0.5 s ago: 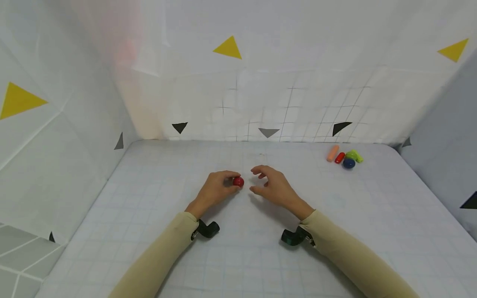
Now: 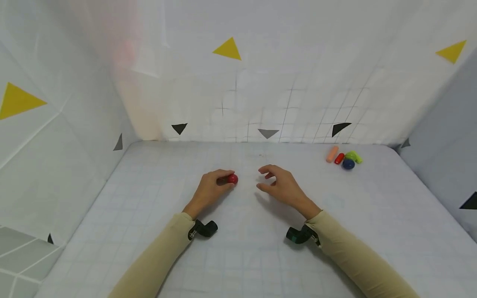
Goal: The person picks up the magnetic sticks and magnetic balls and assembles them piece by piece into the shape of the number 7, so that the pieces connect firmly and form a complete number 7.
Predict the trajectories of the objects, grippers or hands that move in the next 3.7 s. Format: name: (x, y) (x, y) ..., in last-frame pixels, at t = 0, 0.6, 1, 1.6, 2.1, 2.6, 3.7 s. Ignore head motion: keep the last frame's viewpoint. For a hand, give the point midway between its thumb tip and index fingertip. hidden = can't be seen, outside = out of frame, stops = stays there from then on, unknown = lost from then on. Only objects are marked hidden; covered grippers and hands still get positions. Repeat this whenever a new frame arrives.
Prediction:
right hand: (263, 179) (273, 174) (277, 171) (294, 167) (310, 164) (326, 159) (350, 157)

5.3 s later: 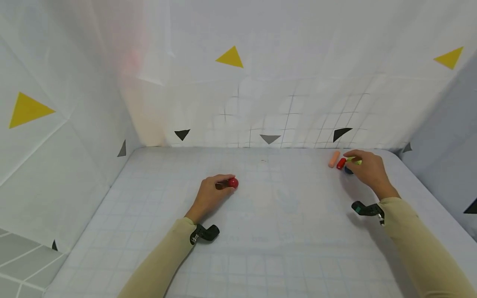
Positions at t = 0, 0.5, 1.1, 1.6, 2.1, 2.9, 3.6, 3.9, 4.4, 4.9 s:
red magnetic stick: (341, 164) (341, 164) (339, 166) (340, 166) (341, 166) (341, 165) (338, 164) (335, 162) (329, 159) (320, 161)
right hand: (351, 160) (345, 164) (344, 166) (345, 165) (351, 166) (351, 168) (347, 168) (345, 166) (337, 163) (328, 163)

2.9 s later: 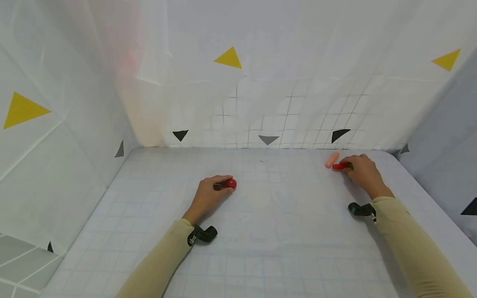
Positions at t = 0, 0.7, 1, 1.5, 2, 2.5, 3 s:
red magnetic stick: (339, 166) (337, 165) (334, 163) (327, 160) (319, 162) (309, 163) (301, 163)
right hand: (349, 168) (345, 169) (344, 167) (335, 164) (327, 164) (317, 165) (309, 165)

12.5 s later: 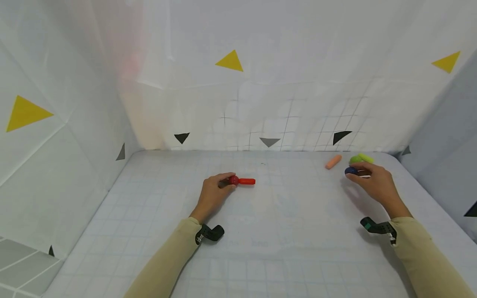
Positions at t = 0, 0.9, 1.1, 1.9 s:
dark blue magnetic ball: (350, 172) (336, 169) (334, 169) (326, 165)
right hand: (355, 171) (339, 169) (337, 168) (329, 165)

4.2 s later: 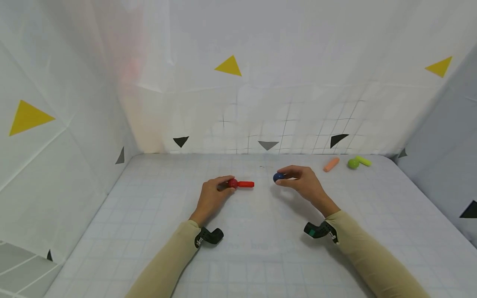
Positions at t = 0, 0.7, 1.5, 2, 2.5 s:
dark blue magnetic ball: (279, 177) (267, 182) (258, 183) stops
right hand: (282, 178) (270, 182) (262, 184) (262, 183) (265, 182)

